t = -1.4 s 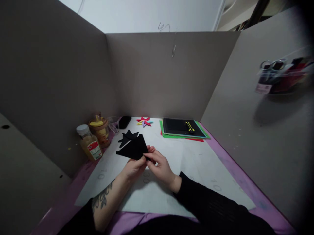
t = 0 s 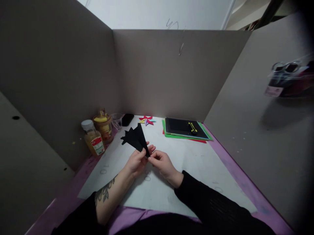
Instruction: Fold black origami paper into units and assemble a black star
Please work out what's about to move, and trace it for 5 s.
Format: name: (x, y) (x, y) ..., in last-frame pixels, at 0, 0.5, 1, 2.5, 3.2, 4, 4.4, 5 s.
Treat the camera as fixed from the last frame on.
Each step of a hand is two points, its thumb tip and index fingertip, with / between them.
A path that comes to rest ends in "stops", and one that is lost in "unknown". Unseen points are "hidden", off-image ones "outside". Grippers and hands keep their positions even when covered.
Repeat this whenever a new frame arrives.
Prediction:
black folded paper triangle: (138, 138) (142, 139) (151, 147) (156, 155) (160, 170) (156, 159) (153, 152) (155, 151)
left hand: (146, 148)/(148, 143) (151, 153)/(151, 146) (144, 148)/(144, 147) (154, 158)/(151, 162) (157, 162)/(156, 161) (153, 161)/(149, 167) (157, 165)/(154, 165) (154, 161)/(153, 164)
right hand: (149, 158)/(153, 162) (161, 144)/(161, 144) (165, 145)/(163, 146) (159, 150)/(160, 150) (158, 153)/(158, 153) (158, 155)/(158, 154) (157, 158)/(156, 159) (156, 159)/(155, 159)

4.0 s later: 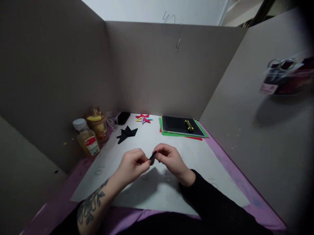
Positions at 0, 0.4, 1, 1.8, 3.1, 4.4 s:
black folded paper triangle: (153, 158) (150, 151) (152, 150) (148, 152) (150, 149) (156, 150)
left hand: (150, 161)/(146, 166) (154, 164)/(151, 165) (151, 160)/(149, 164) (149, 160)/(146, 166) (150, 160)/(153, 159) (148, 157)/(149, 159)
right hand: (154, 155)/(154, 153) (154, 158)/(153, 158) (152, 159)/(151, 159) (155, 163)/(154, 164) (155, 157)/(151, 158) (167, 147)/(166, 149)

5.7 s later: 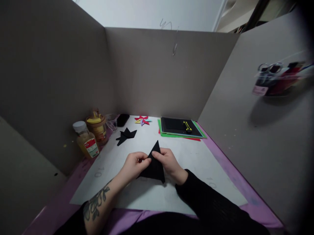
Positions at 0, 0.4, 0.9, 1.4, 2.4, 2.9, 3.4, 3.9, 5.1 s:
black folded paper triangle: (155, 167) (153, 173) (154, 157) (150, 163) (153, 170) (145, 161) (149, 171) (148, 171) (149, 174)
left hand: (150, 160)/(147, 165) (151, 163)/(147, 167) (149, 156)/(148, 161) (146, 158)/(147, 161) (147, 161)/(145, 165) (141, 152)/(138, 157) (146, 160)/(144, 164) (146, 158)/(144, 162) (147, 160)/(145, 164)
right hand: (152, 153)/(155, 159) (159, 144)/(162, 151) (150, 157)/(150, 156) (150, 159)/(149, 159) (150, 154)/(153, 157) (146, 166)/(147, 166) (147, 159)/(148, 160) (147, 164)/(147, 162) (148, 159)/(149, 159)

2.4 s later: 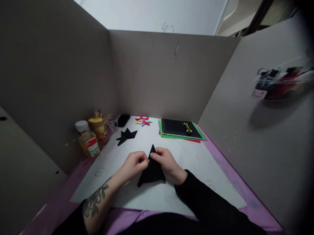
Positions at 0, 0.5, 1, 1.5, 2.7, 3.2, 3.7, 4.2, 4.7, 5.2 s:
black folded paper triangle: (153, 170) (145, 161) (149, 170) (148, 171) (149, 174) (151, 172) (153, 163) (159, 153) (152, 152) (146, 149)
left hand: (147, 161)/(145, 165) (142, 152)/(138, 157) (146, 160)/(144, 164) (146, 158)/(144, 162) (147, 160)/(145, 164) (151, 163)/(150, 168) (149, 164)/(144, 169) (143, 157)/(142, 161) (147, 156)/(149, 151) (142, 153)/(145, 153)
right hand: (150, 154)/(153, 158) (146, 166)/(147, 166) (147, 159)/(148, 160) (147, 164)/(147, 162) (148, 159)/(150, 160) (147, 159)/(152, 161) (155, 151)/(160, 154) (165, 141)/(167, 142) (155, 156)/(155, 153) (155, 160)/(153, 156)

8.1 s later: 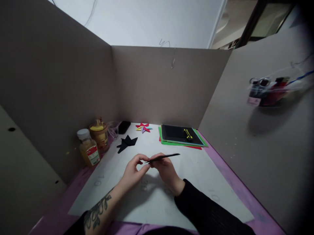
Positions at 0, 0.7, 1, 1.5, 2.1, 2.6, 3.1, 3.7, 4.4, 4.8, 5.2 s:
black folded paper triangle: (161, 157) (161, 166) (157, 169) (155, 171) (157, 158) (161, 149) (156, 146) (156, 145) (149, 152) stops
left hand: (149, 164)/(149, 162) (144, 167)/(151, 167) (144, 168)/(147, 168) (147, 169)/(148, 163) (148, 167)/(150, 164) (148, 164)/(149, 163) (155, 168)/(152, 170) (151, 166)/(152, 169) (151, 164)/(147, 169) stops
right hand: (152, 162)/(153, 161) (153, 165)/(152, 165) (156, 165)/(154, 162) (156, 164)/(154, 163) (152, 162)/(153, 163) (154, 161)/(156, 159) (152, 161)/(153, 162) (154, 157)/(156, 161) (150, 166)/(151, 170) (148, 168)/(149, 170) (147, 169)/(149, 171)

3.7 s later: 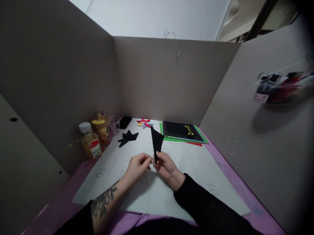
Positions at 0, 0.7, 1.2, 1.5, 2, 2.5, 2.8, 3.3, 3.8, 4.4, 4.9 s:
black folded paper triangle: (157, 140) (150, 147) (150, 146) (151, 146) (151, 145) (152, 146) (155, 149) (155, 151) (155, 150) (154, 149) (151, 147)
left hand: (152, 160)/(152, 163) (152, 158)/(148, 163) (151, 158)/(145, 163) (151, 158)/(146, 163) (148, 155)/(145, 161) (150, 158)/(147, 164) (151, 160)/(148, 165) (151, 160)/(148, 166) (151, 160)/(147, 165) (150, 158)/(146, 163) (147, 155)/(144, 160)
right hand: (155, 152)/(157, 156) (151, 160)/(152, 164) (149, 162)/(150, 164) (148, 163)/(150, 164) (149, 163)/(151, 164) (151, 157)/(152, 156) (153, 155)/(154, 153) (155, 152)/(156, 152) (154, 153)/(154, 154) (152, 157)/(152, 158) (147, 162)/(148, 164)

